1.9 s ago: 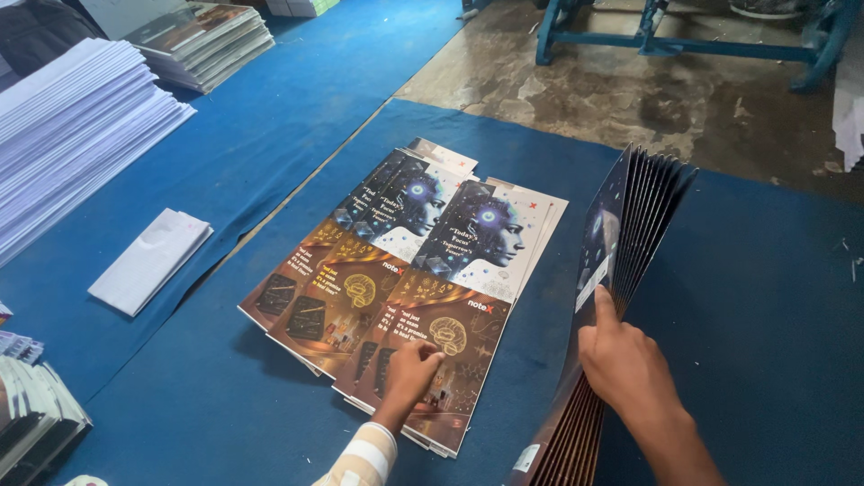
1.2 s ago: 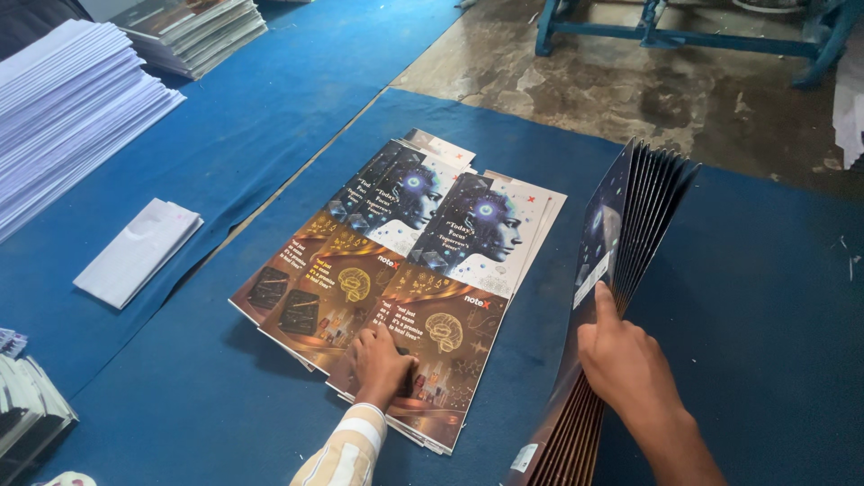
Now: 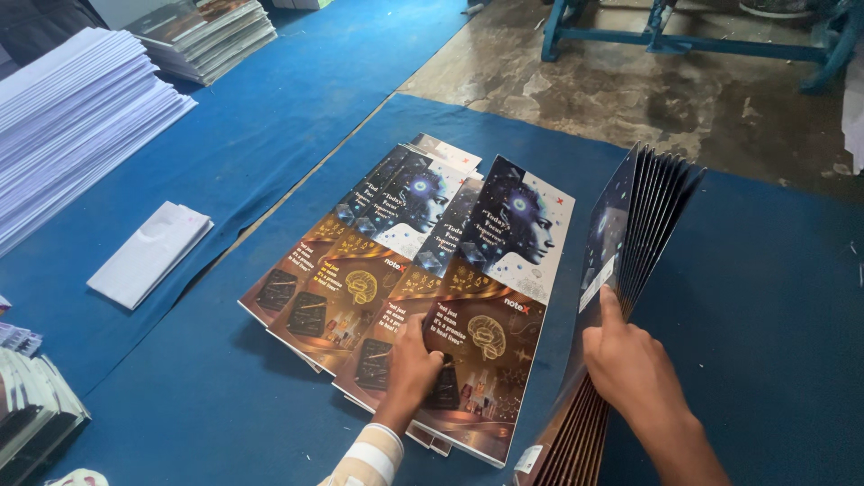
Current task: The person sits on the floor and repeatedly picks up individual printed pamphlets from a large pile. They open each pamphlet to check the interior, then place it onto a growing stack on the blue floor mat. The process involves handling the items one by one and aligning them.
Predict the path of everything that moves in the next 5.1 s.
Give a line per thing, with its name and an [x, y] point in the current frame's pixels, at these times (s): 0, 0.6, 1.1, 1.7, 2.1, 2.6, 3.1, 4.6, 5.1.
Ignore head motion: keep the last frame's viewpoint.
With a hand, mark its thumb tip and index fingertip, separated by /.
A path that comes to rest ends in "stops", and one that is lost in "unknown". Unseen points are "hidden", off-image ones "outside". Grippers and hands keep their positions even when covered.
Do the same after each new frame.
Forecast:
brown and blue pamphlet: [494, 289] [525, 282] [568, 302] [598, 301] hidden hidden hidden hidden hidden
brown and blue pamphlet: [424, 283] [424, 283] [424, 283] [424, 283] [424, 283] [424, 283] [438, 290] [448, 289] [480, 294]
left hand: [435, 352]/[425, 315] [472, 346]/[474, 301] [516, 377]/[529, 326] [551, 395]/[573, 346] [555, 398]/[579, 354] [503, 374]/[513, 361] [402, 367]/[380, 334] [401, 359]/[382, 317] [423, 359]/[410, 322]
right hand: [600, 334]/[621, 293] [601, 333]/[621, 285] [601, 327]/[624, 285] [598, 316]/[605, 270] [592, 315]/[613, 277] [605, 325]/[603, 305] [602, 326]/[605, 304] stops

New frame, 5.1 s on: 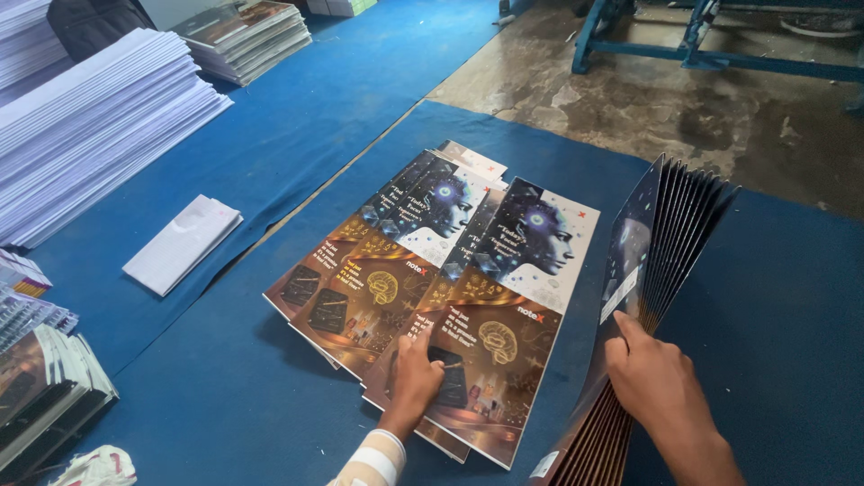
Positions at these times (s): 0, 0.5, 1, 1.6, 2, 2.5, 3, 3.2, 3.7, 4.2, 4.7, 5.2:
bundle of printed pamphlets: [635, 311] [632, 309] [635, 304] [633, 301] [633, 302] [632, 301] [633, 303] [634, 305] [634, 302] [633, 299] [630, 294] [627, 295]
brown and blue pamphlet: [508, 300] [533, 297] [567, 302] [596, 303] [603, 304] hidden hidden hidden hidden hidden hidden hidden
brown and blue pamphlet: [440, 292] [440, 292] [440, 292] [440, 292] [440, 292] [440, 292] [440, 292] [440, 292] [473, 291] [471, 291] [462, 290] [470, 288]
left hand: [439, 364]/[428, 326] [468, 371]/[462, 325] [517, 381]/[519, 330] [543, 406]/[561, 354] [554, 414]/[579, 368] [557, 420]/[587, 374] [569, 426]/[586, 382] [528, 404]/[553, 385] [434, 358]/[413, 332] [430, 364]/[394, 324] [428, 363]/[395, 324] [419, 346]/[397, 320]
right hand: [622, 343]/[627, 320] [616, 339]/[616, 314] [614, 341]/[619, 308] [606, 328]/[625, 303] [588, 325]/[630, 299] [606, 338]/[612, 293] [615, 339]/[624, 312] [617, 339]/[626, 313] [614, 337]/[627, 303] [617, 346]/[629, 309] [610, 337]/[624, 306] [604, 335]/[618, 306]

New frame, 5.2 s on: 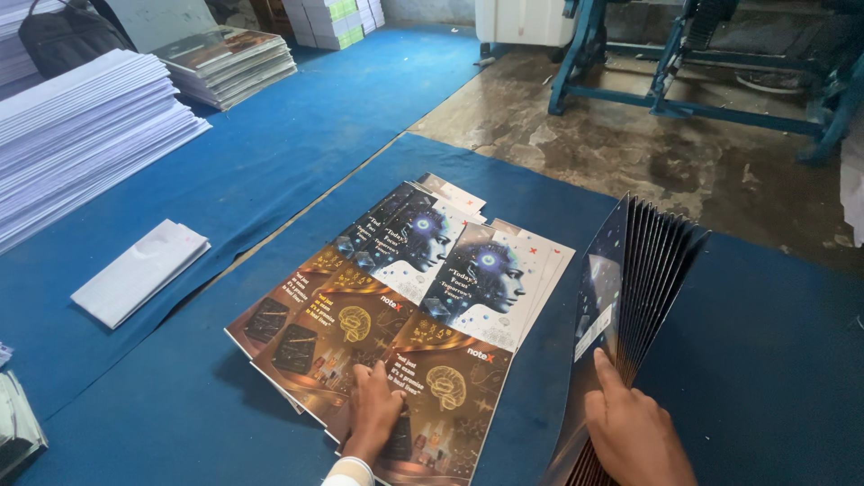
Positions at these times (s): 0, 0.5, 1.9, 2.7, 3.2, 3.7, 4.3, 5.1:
brown and blue pamphlet: [462, 340] [481, 343] [591, 356] [598, 354] hidden hidden hidden hidden
left hand: [402, 393]/[380, 363] [416, 396]/[405, 363] [536, 444]/[561, 404] [575, 450]/[576, 424] [480, 437]/[480, 437] [406, 428]/[374, 387] [405, 436]/[367, 382] [401, 422]/[387, 383]
right hand: [599, 389]/[611, 356] [599, 394]/[610, 350] [603, 392]/[617, 335] [582, 384]/[608, 341] [595, 395]/[599, 363] [595, 397]/[595, 367] [597, 397]/[601, 367] [599, 404]/[595, 378]

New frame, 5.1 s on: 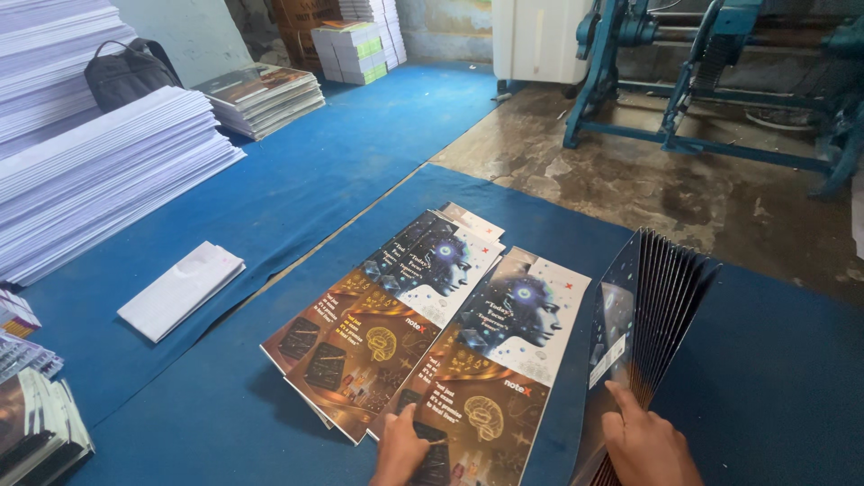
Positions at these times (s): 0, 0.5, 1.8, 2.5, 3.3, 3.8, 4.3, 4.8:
brown and blue pamphlet: [498, 367] [536, 379] [609, 371] [611, 373] hidden hidden hidden hidden
left hand: [424, 442]/[410, 402] [454, 456]/[447, 408] [560, 470]/[565, 446] outside/[594, 469] outside/[594, 476] unknown
right hand: [622, 428]/[617, 403] [622, 414]/[624, 388] [613, 404]/[630, 369] [608, 405]/[637, 373] [627, 410]/[636, 378] [625, 407]/[640, 377] [622, 414]/[637, 377] [627, 415]/[641, 378]

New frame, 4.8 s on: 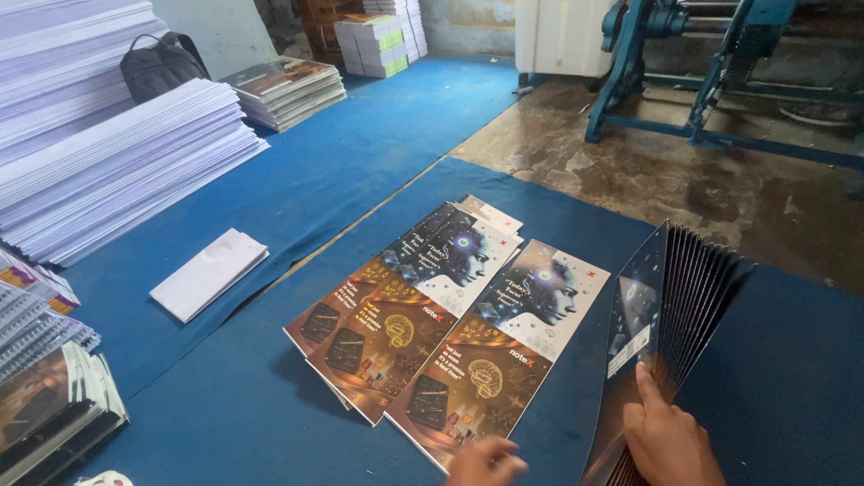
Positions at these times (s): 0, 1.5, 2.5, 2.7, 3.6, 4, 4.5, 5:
brown and blue pamphlet: [504, 340] [528, 363] [572, 365] [592, 364] [622, 369] hidden hidden hidden
left hand: [516, 463]/[509, 447] [446, 449]/[439, 413] [508, 475]/[508, 425] [535, 466]/[537, 442] unknown
right hand: [640, 404]/[655, 369] [638, 402]/[651, 370] [642, 406]/[655, 372] [637, 407]/[650, 370] [626, 392]/[653, 359] [635, 405]/[649, 362] [642, 412]/[664, 366] [624, 398]/[676, 362]

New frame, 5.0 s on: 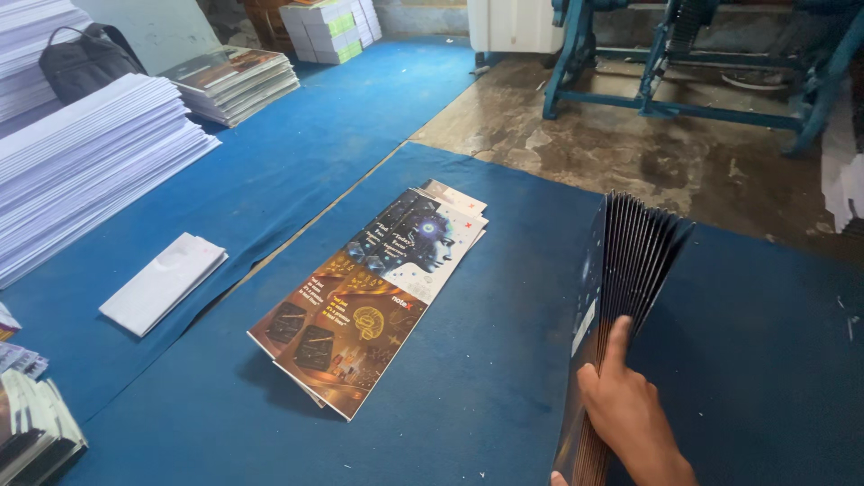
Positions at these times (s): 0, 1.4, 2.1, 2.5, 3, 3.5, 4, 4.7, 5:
bundle of printed pamphlets: [614, 340] [543, 398] [553, 446] [566, 457] [551, 458] [530, 386] [527, 399] [518, 393] [514, 385]
left hand: [579, 482]/[559, 448] [323, 389]/[386, 383] [392, 457]/[392, 454] [392, 454]/[384, 447] [375, 434]/[388, 448] [361, 431]/[359, 406] [336, 418]/[339, 401] [345, 408]/[345, 382] [344, 406]/[346, 380]
right hand: [587, 370]/[633, 330] [606, 423]/[575, 398] [645, 434]/[667, 396] [692, 430]/[707, 422] [700, 435]/[710, 467] [698, 398]/[695, 380] [698, 389]/[695, 373] [685, 389]/[679, 376] [683, 385]/[681, 375]

